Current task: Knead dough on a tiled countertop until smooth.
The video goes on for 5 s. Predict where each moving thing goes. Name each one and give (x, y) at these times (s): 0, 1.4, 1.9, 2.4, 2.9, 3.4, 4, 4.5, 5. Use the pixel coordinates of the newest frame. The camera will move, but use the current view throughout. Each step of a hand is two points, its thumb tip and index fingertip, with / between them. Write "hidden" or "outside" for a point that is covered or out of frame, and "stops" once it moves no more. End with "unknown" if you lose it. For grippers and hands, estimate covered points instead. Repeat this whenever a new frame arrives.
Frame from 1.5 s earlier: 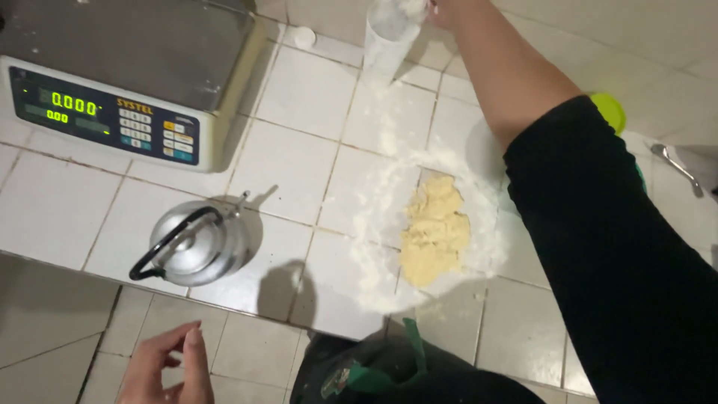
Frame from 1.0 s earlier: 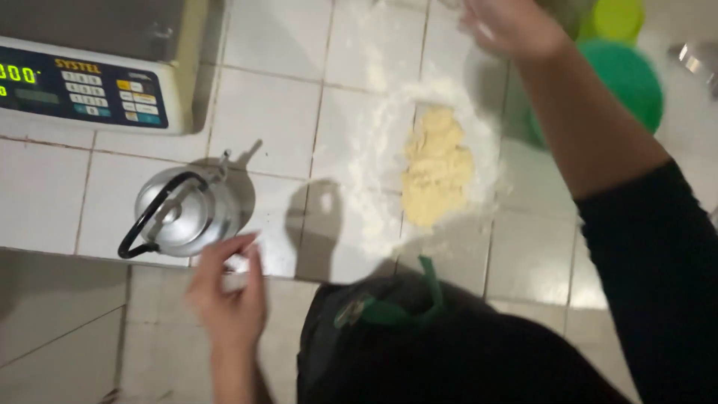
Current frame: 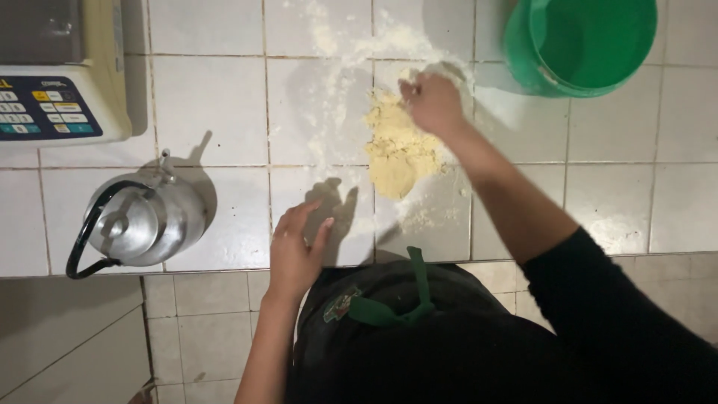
pale yellow dough: (401, 146) (408, 139) (405, 133) (403, 137) (394, 135) (395, 140) (402, 119) (409, 120) (391, 125)
left hand: (328, 222)/(317, 202) (417, 150)/(412, 149) (397, 155)/(389, 124) (388, 195)/(383, 161) (388, 216)/(391, 182) (388, 187)/(381, 171) (391, 155)/(402, 117) (394, 170)/(390, 130) (345, 232)/(349, 216)
right hand: (398, 87)/(407, 92) (420, 152)/(411, 157) (399, 158)/(398, 138) (441, 151)/(443, 134) (394, 164)/(400, 140) (439, 199)/(418, 178) (406, 156)/(412, 120) (398, 169)/(402, 142) (353, 77)/(375, 47)

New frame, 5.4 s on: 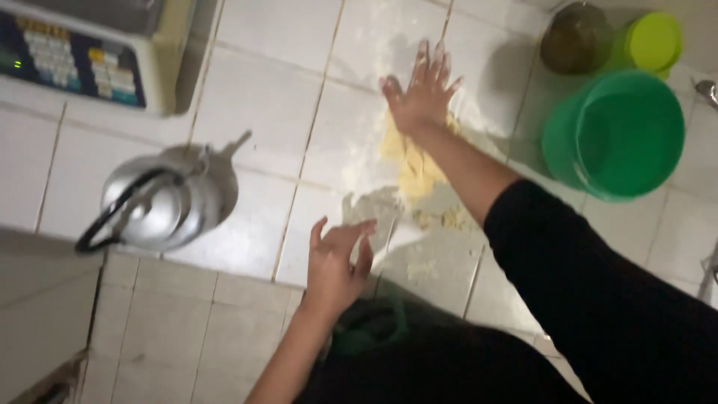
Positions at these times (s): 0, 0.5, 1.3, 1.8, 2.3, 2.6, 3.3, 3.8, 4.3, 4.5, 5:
pale yellow dough: (417, 148) (411, 136) (450, 97) (428, 81) (392, 142) (410, 161) (446, 160) (437, 165) (440, 170) (438, 172) (440, 182)
left hand: (363, 247)/(370, 231) (345, 254)/(351, 240) (326, 262)/(329, 247) (325, 250)/(329, 236) (345, 240)/(348, 225) (406, 206)/(388, 166) (446, 142)/(444, 111) (419, 142)/(413, 107) (448, 151)/(438, 117) (444, 151)/(432, 133) (426, 197)/(423, 175)
right hand: (383, 81)/(422, 47) (409, 168)/(407, 126) (481, 99)/(478, 86) (434, 77)/(425, 51) (403, 144)/(377, 157) (432, 178)/(407, 173) (444, 136)/(457, 112) (441, 116)/(460, 82) (474, 181)/(467, 179) (458, 164)/(458, 162) (456, 209)/(464, 186)

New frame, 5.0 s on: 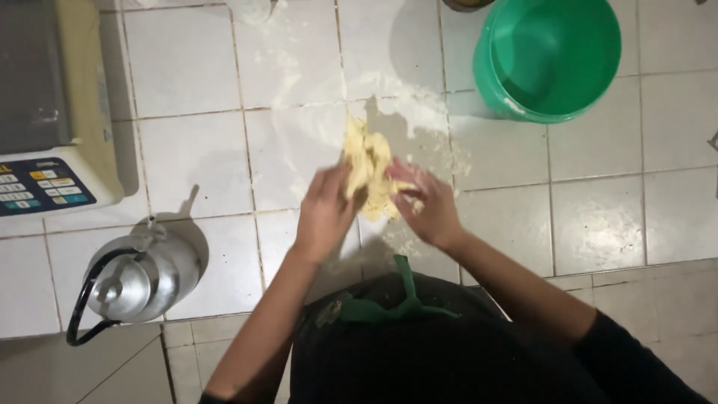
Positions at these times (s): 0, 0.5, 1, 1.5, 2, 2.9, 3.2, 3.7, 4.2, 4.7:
pale yellow dough: (370, 171) (355, 161) (356, 154) (373, 136) (373, 156) (376, 156) (369, 154) (368, 152) (373, 148) (364, 97)
left hand: (363, 190)/(353, 169) (359, 200)/(363, 181) (387, 212)/(372, 174) (355, 165)/(351, 150) (317, 78)/(311, 62) (362, 121)/(346, 76) (358, 95)/(345, 58) (358, 118)/(347, 107) (361, 152)/(348, 114) (336, 77)/(328, 57)
right hand: (395, 191)/(393, 166) (356, 155)/(370, 139) (317, 104)/(349, 58) (350, 97)/(361, 61) (369, 134)/(372, 109) (373, 111)/(373, 95) (362, 86)/(370, 58) (367, 122)/(375, 129) (364, 162)/(365, 134) (355, 70)/(353, 38)

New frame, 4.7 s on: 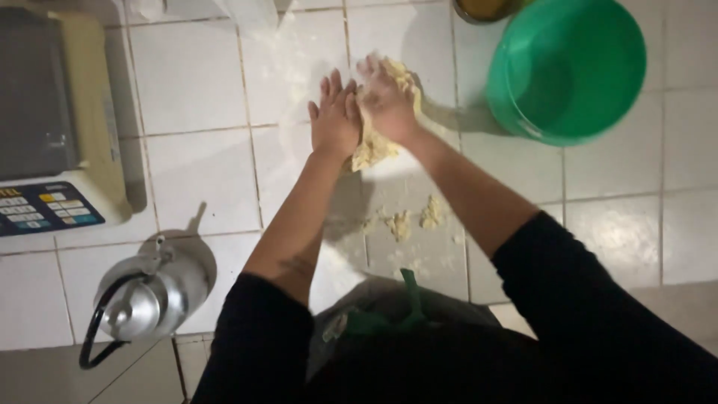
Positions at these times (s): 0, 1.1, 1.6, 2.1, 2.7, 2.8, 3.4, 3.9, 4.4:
pale yellow dough: (378, 118) (420, 204) (399, 164) (394, 169) (372, 200) (366, 212) (371, 191) (372, 206) (362, 185)
left hand: (352, 99)/(345, 78) (408, 201)/(401, 182) (363, 153)/(342, 123) (390, 216)/(376, 187) (369, 149)/(377, 147) (360, 175)/(366, 173) (354, 132)/(351, 110) (371, 194)/(365, 183) (364, 143)/(352, 111)
right hand: (371, 92)/(370, 62) (416, 208)/(409, 189) (361, 148)/(362, 120) (398, 140)/(409, 135) (372, 171)/(368, 171) (366, 193)/(361, 180) (358, 137)/(364, 115) (375, 185)/(386, 190) (361, 140)/(371, 108)

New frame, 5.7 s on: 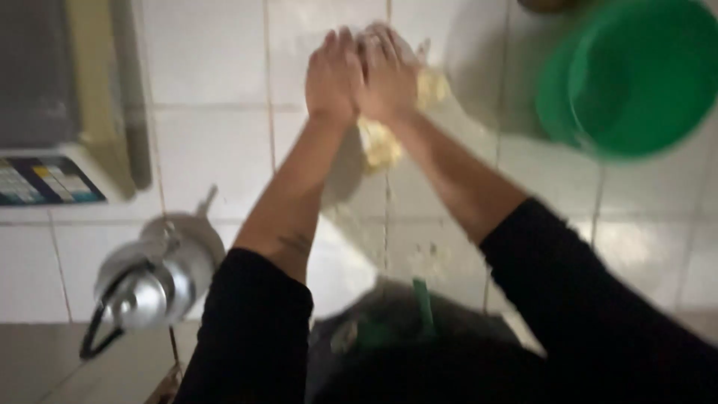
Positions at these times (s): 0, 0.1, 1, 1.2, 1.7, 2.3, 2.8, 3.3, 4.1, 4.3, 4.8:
pale yellow dough: (384, 107) (382, 120) (375, 177) (368, 145) (385, 219) (357, 114) (387, 184) (371, 213) (383, 255) (421, 288) (459, 258)
left hand: (364, 82)/(355, 50) (374, 93)/(361, 76) (351, 124)/(328, 79) (353, 122)/(339, 82) (394, 254)/(389, 224) (357, 114)/(318, 64) (373, 207)/(366, 178) (384, 248)/(349, 223) (341, 207)/(353, 194) (401, 284)/(408, 251) (500, 259)/(507, 231)
right hand: (351, 67)/(368, 38) (359, 70)/(369, 69) (349, 120)/(367, 78) (330, 107)/(357, 76) (398, 270)/(396, 232) (334, 124)/(344, 62) (421, 209)/(406, 156) (377, 189)/(365, 172) (345, 252)/(343, 246) (399, 321)/(394, 319) (490, 284)/(508, 258)

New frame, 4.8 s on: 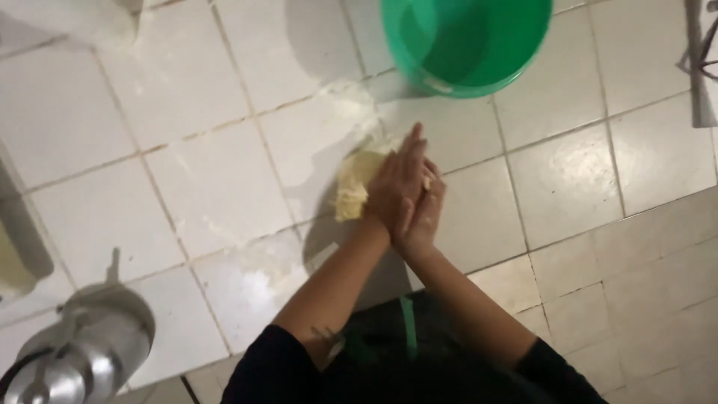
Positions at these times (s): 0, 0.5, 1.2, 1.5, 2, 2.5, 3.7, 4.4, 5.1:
pale yellow dough: (376, 182) (392, 169) (394, 161) (367, 109) (384, 132) (390, 214) (336, 164) (318, 150) (263, 2)
left hand: (423, 172)/(421, 140) (383, 190)/(385, 129) (361, 179)/(350, 153) (327, 173)/(318, 158) (380, 154)/(365, 99) (382, 228)/(378, 186) (331, 151)/(322, 120) (311, 134)/(303, 113) outside
right hand: (406, 198)/(420, 167) (410, 195)/(423, 138) (385, 160)/(385, 141) (367, 78)/(363, 64) (376, 157)/(378, 115) (376, 215)/(393, 191) (326, 157)/(325, 123) (329, 137)/(329, 126) outside

